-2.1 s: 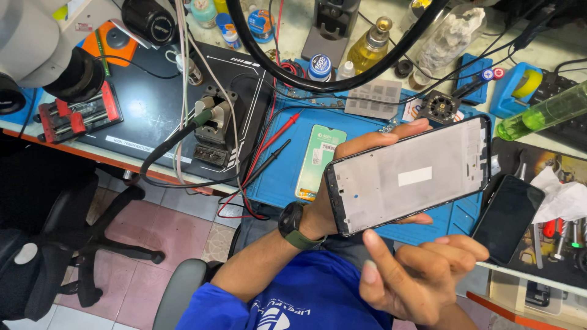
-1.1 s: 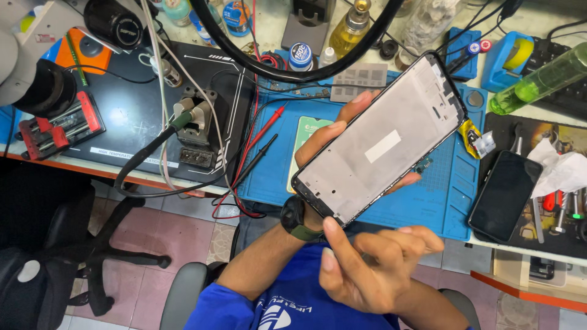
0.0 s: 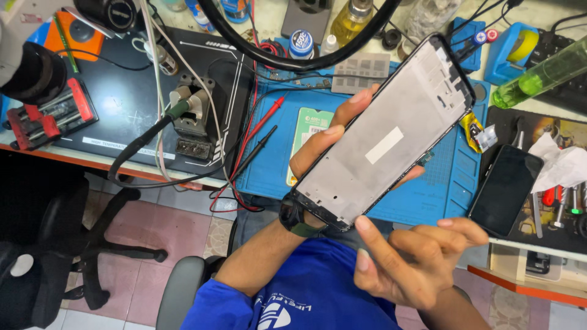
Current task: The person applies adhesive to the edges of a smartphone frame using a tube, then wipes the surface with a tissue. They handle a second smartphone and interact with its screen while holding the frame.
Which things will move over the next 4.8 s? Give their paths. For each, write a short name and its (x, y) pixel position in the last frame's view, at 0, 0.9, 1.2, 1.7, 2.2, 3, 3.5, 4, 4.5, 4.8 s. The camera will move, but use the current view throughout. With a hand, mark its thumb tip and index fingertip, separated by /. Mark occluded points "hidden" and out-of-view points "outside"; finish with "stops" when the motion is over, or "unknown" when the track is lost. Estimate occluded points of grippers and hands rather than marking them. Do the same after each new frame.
smartphone frame with gray metal plate: (384, 134) (332, 122) (339, 126) (372, 158) (368, 182) (348, 199) (328, 207) (312, 202) (299, 201) (231, 143)
left hand: (401, 197)/(364, 122) (273, 139)/(302, 95) (274, 151)/(295, 105) (307, 160)/(347, 114) (312, 178)/(355, 136) (293, 193)/(330, 158) (281, 193)/(324, 157) (268, 188)/(304, 153) (247, 185)/(291, 143) (213, 206)/(226, 105)
right hand: (363, 251)/(361, 226) (314, 264)/(321, 233) (330, 277)/(333, 249) (370, 255)/(358, 240) (409, 254)/(411, 228) (414, 271)/(420, 235) (384, 250)/(386, 221) (387, 251)/(395, 216) (388, 219)/(393, 184) (381, 235)/(393, 199)

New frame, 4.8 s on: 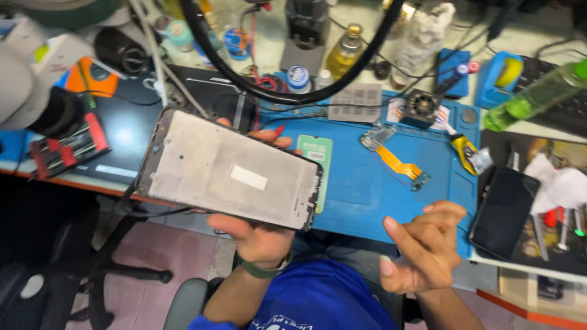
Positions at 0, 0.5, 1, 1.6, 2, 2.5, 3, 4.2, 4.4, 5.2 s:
smartphone frame with gray metal plate: (231, 170) (234, 180) (247, 164) (258, 154) (280, 150) (276, 146) (281, 150) (345, 178) (347, 189) (353, 212)
left hand: (212, 231)/(227, 134) (204, 249)/(227, 137) (206, 215)/(251, 127) (210, 188)/(270, 121) (221, 177)/(289, 118) (222, 172)/(293, 121) (229, 161)/(306, 128) (294, 157)/(360, 154) (301, 162)/(365, 160) (312, 183)/(374, 190)
right hand: (380, 257)/(390, 221) (315, 274)/(315, 241) (339, 268)/(343, 238) (321, 271)/(323, 245) (320, 269)/(320, 244) (320, 270)/(320, 240) (355, 264)/(356, 216) (387, 274)/(383, 242) (367, 293)/(354, 268) (370, 296)/(357, 270)

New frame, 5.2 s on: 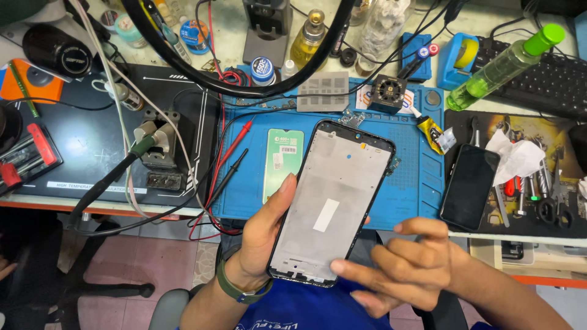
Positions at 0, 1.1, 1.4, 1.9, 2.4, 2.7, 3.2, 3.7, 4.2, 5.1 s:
smartphone frame with gray metal plate: (331, 203) (321, 218) (317, 225) (320, 235) (321, 232) (323, 238) (339, 247) (336, 250) (337, 246) (351, 259)
left hand: (288, 178)/(349, 178) (274, 199)/(336, 182) (273, 206)/(331, 184) (276, 207)/(341, 193) (280, 205)/(342, 195) (281, 206)/(347, 204) (305, 210)/(363, 220) (307, 206)/(370, 237) (310, 199)/(369, 222) (327, 214)/(375, 243)
right hand: (355, 282)/(340, 259) (397, 238)/(395, 200) (387, 231)/(381, 197) (406, 239)/(409, 189) (397, 251)/(393, 209) (411, 262)/(407, 208) (461, 281)/(440, 211) (455, 275)/(420, 201) (428, 270)/(420, 207) (446, 286)/(416, 199)

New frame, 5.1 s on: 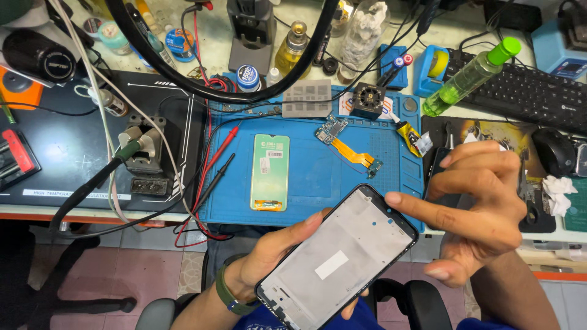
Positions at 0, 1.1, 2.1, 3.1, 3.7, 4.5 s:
smartphone frame with gray metal plate: (338, 258) (289, 212) (324, 192) (341, 191) stops
yellow adhesive tube: (412, 138) (412, 138) (431, 181) (350, 248) (370, 234) (336, 204)
small white tube cap: (394, 117) (394, 117) (390, 173) (312, 240) (256, 228) (308, 245)
left hand: (314, 215)/(360, 242) (256, 194)/(308, 191) (308, 200)/(318, 159) (313, 253)/(309, 244) (248, 216)/(253, 236) (306, 250)/(301, 254)
right hand: (425, 275)/(396, 196) (416, 138)/(424, 119) (429, 181)/(465, 151) (348, 260)/(347, 232) (368, 236)/(370, 214) (335, 210)/(335, 191)

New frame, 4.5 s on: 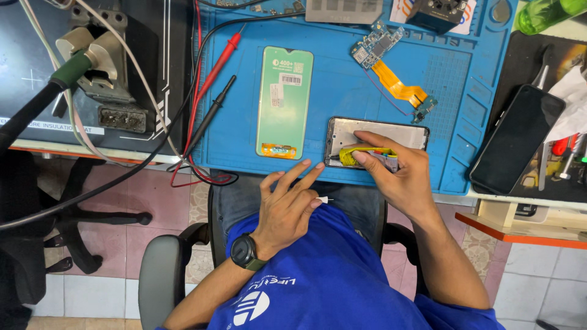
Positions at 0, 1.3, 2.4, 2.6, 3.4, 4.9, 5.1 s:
smartphone frame with gray metal plate: (378, 140) (378, 140) (378, 140) (378, 140) (378, 140) (428, 91) (425, 78)
yellow adhesive tube: (365, 158) (362, 158) (403, 153) (421, 175) (443, 198) hidden (508, 64)
small white tube cap: (323, 200) (322, 198) (313, 177) (327, 159) (346, 180) hidden hidden
left hand: (318, 198)/(313, 201) (317, 195)/(312, 201) (311, 177)/(311, 175) (320, 166)/(326, 154) (338, 186)/(344, 174) (383, 169)/(288, 167) (387, 174)/(277, 188)
right hand: (358, 156)/(360, 134) (356, 156)/(358, 135) (391, 149)/(398, 126) (410, 177)/(424, 140) (423, 189)/(436, 161) (348, 228)/(357, 205) (339, 223)/(349, 200)

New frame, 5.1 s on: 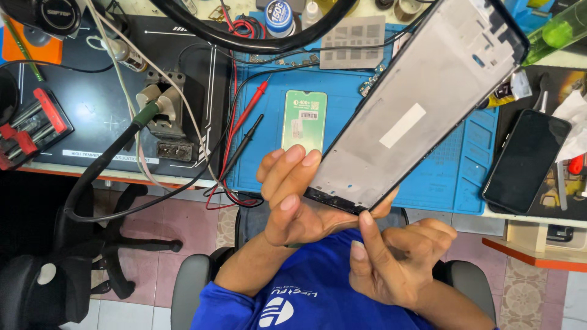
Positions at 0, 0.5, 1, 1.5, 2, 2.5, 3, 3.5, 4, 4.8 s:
smartphone frame with gray metal plate: (417, 105) (401, 98) (401, 105) (399, 109) (405, 109) (391, 145) (298, 159) (296, 125) (310, 142) (335, 177)
left hand: (397, 191)/(295, 197) (394, 180)/(286, 202) (385, 182)/(292, 200) (390, 184)/(293, 202) (387, 189)/(291, 196) (375, 203)/(288, 201) (310, 194)/(245, 105) (206, 131)/(275, 66) (229, 119)/(304, 66) (270, 130)/(358, 120)
right hand: (356, 240)/(363, 217) (334, 238)/(344, 212) (335, 253)/(334, 231) (336, 250)/(347, 218) (352, 254)/(356, 224) (385, 242)/(390, 201) (446, 213)/(456, 175) (326, 243)/(329, 214) (363, 224)/(356, 212) (391, 259)/(379, 245)

